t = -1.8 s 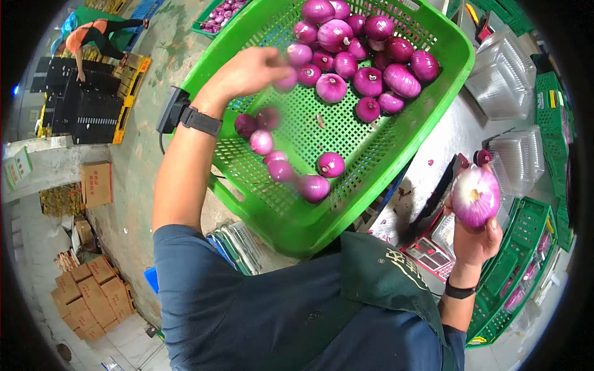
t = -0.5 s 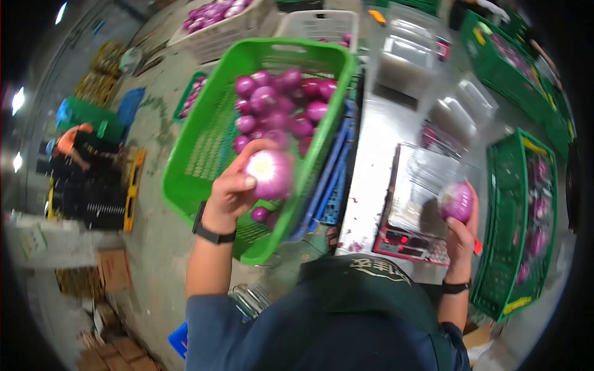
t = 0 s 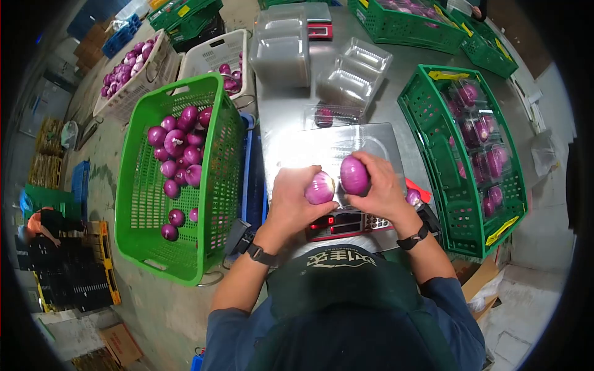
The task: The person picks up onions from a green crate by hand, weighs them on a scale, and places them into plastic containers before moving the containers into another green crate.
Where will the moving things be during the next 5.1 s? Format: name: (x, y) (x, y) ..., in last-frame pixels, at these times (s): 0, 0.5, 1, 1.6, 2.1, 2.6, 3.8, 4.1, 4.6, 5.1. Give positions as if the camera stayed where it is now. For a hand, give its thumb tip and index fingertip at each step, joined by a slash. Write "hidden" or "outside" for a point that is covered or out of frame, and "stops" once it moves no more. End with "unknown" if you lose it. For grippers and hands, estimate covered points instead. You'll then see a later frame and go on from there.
large purple onion: (355, 175) (347, 178) (347, 177) (410, 167) (528, 206) (518, 198) hidden hidden hidden hidden
pale purple onion: (318, 187) (318, 188) (319, 189) (371, 184) (513, 211) (503, 204) hidden hidden hidden hidden
clear plastic clamshell container: (334, 162) (335, 171) (342, 174) (372, 165) (513, 202) (506, 201) hidden hidden hidden hidden
small pale purple onion: (195, 215) (195, 215) (195, 215) (195, 215) (195, 215) (195, 215) (195, 215) (195, 215) (195, 215) (200, 203)
round purple onion: (176, 217) (176, 217) (176, 217) (176, 217) (176, 217) (176, 217) (176, 217) (177, 216) (183, 219) (189, 222)
clear plastic clamshell container: hidden hidden hidden hidden hidden hidden (338, 82) (344, 80) (344, 158) (347, 159)
left hand: (329, 206)/(317, 172) (300, 195)/(284, 180) (293, 209)/(296, 202) (350, 213)/(343, 208) (336, 197)/(332, 191) (258, 195)/(253, 189) (159, 228)/(154, 226) (171, 218)/(168, 211) (183, 203)/(179, 202) (198, 210)/(196, 197)
right hand: (353, 194)/(355, 157) (361, 171)/(371, 150) (379, 186)/(372, 147) (414, 190)/(429, 178) (524, 209)/(531, 217) (499, 209)/(512, 192) (339, 89)/(343, 82) (343, 88)/(353, 90) (333, 192)/(338, 181) (259, 194)/(259, 180)

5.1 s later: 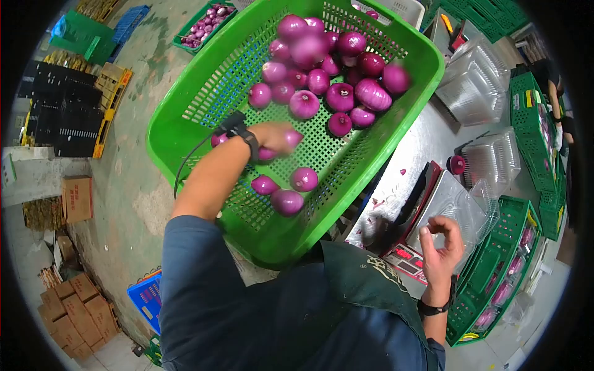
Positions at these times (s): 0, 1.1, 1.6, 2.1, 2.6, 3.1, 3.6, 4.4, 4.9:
small pale purple onion: (291, 139) (470, 236) (469, 261) (476, 287) (476, 296) (506, 211) (520, 230) (472, 247) (473, 250)
round purple onion: (266, 153) hidden (336, 104) (480, 265) (460, 258) (458, 259) (472, 255) (464, 261) (459, 264)
dark purple onion: (219, 139) hidden (307, 159) hidden hidden hidden (468, 259) (455, 261) (458, 261)
left hand: (296, 154)/(295, 132) (231, 150)/(229, 138) (311, 88)/(346, 109) (477, 288)/(490, 250) (454, 273)/(468, 251) (452, 275)/(466, 251) (466, 263)/(475, 238) (449, 268)/(456, 249) (453, 264)/(469, 242)
right hand: (422, 231)/(434, 220) (484, 235)/(473, 219) (464, 260)/(475, 249) (473, 287)/(480, 277) (476, 294)/(480, 287) (498, 209)/(507, 205) (518, 221)/(516, 219) (464, 253)/(480, 240) (453, 269)/(466, 258)

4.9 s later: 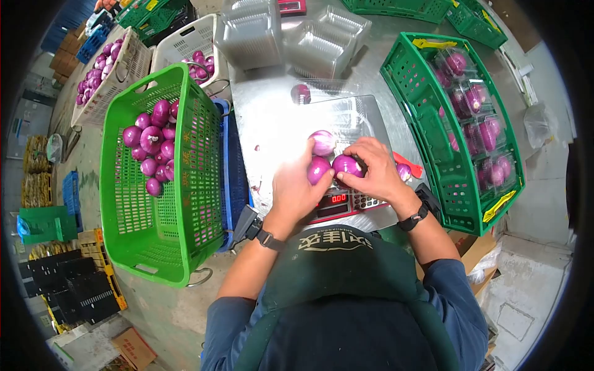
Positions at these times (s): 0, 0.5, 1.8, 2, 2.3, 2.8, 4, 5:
small pale purple onion: (322, 143) (322, 143) (396, 66) (460, 32) (457, 53) hidden hidden hidden
round purple onion: (347, 168) (352, 171) (426, 94) (477, 64) (473, 60) hidden hidden hidden
dark purple onion: (318, 171) (322, 174) (401, 112) (457, 60) (455, 69) hidden hidden hidden
clear plastic clamshell container: (330, 148) (331, 151) (375, 88) (445, 54) (455, 65) (448, 59) hidden hidden
large pale striped onion: (173, 170) (173, 170) (173, 170) (173, 170) (173, 170) (173, 170) (173, 170) (271, 126)
clear plastic clamshell container: hidden hidden hidden hidden hidden hidden (314, 34) (309, 108)
left hand: (327, 175)/(317, 143) (320, 166)/(307, 136) (364, 168)/(355, 154) (265, 158)/(255, 136) (107, 227)/(108, 227) (233, 195)/(228, 193) (148, 182)/(142, 177) (142, 146)/(164, 154)
right hand: (344, 178)/(349, 155) (357, 149)/(365, 136) (430, 109)/(440, 92) (481, 70)/(487, 72) (472, 64)/(478, 71) (435, 49)/(446, 48) (307, 52)/(321, 51) (162, 174)/(165, 114)

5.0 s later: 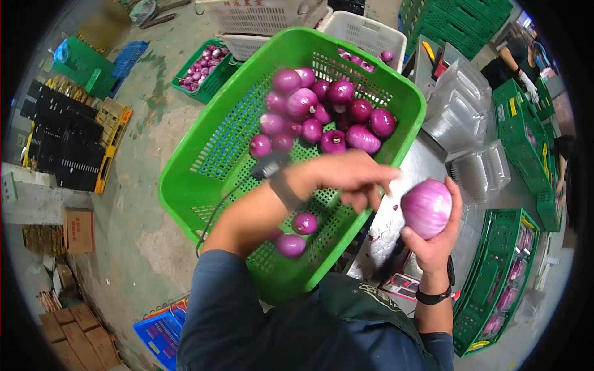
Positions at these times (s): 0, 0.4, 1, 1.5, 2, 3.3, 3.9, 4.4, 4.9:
large pale striped onion: (427, 208) (466, 262) (466, 275) (449, 252) (433, 244) (432, 231) (517, 272) (505, 260) hidden
round purple onion: (283, 142) (313, 128) (317, 136) (453, 289) (448, 274) (456, 278) (519, 308) (508, 273) hidden
clear plastic clamshell container: (459, 221) (440, 244) (440, 244) (440, 244) (440, 244) (448, 254) (513, 279) (503, 262) hidden
left hand: (391, 166)/(384, 183) (324, 132)/(299, 125) (315, 123)/(331, 122) (445, 307)/(461, 264) (435, 277)/(443, 253) (427, 278)/(425, 273) (488, 279)/(493, 272) (333, 147)/(319, 146) (270, 157)/(258, 154)
right hand: (406, 227)/(449, 181) (470, 268)/(469, 251) (482, 283)/(478, 261) (462, 283)/(483, 259) (462, 273)/(476, 258) (461, 285)/(462, 280) (520, 298)/(520, 296) (510, 273)/(505, 272) (504, 226)/(508, 218)

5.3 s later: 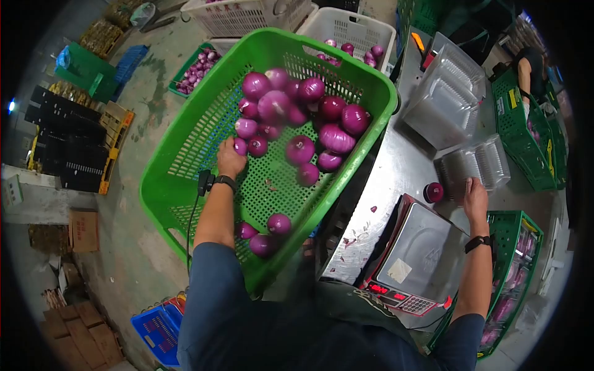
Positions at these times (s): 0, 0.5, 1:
small purple onion with white end: (239, 147) (237, 148) (367, 183)
clear plastic clamshell container: (477, 165) (488, 170) (418, 258)
left hand: (245, 156)/(233, 138) (230, 138)/(241, 139) (366, 155)/(374, 166)
right hand: (469, 180)/(471, 181) (459, 210)/(469, 218) (380, 265)/(425, 226)

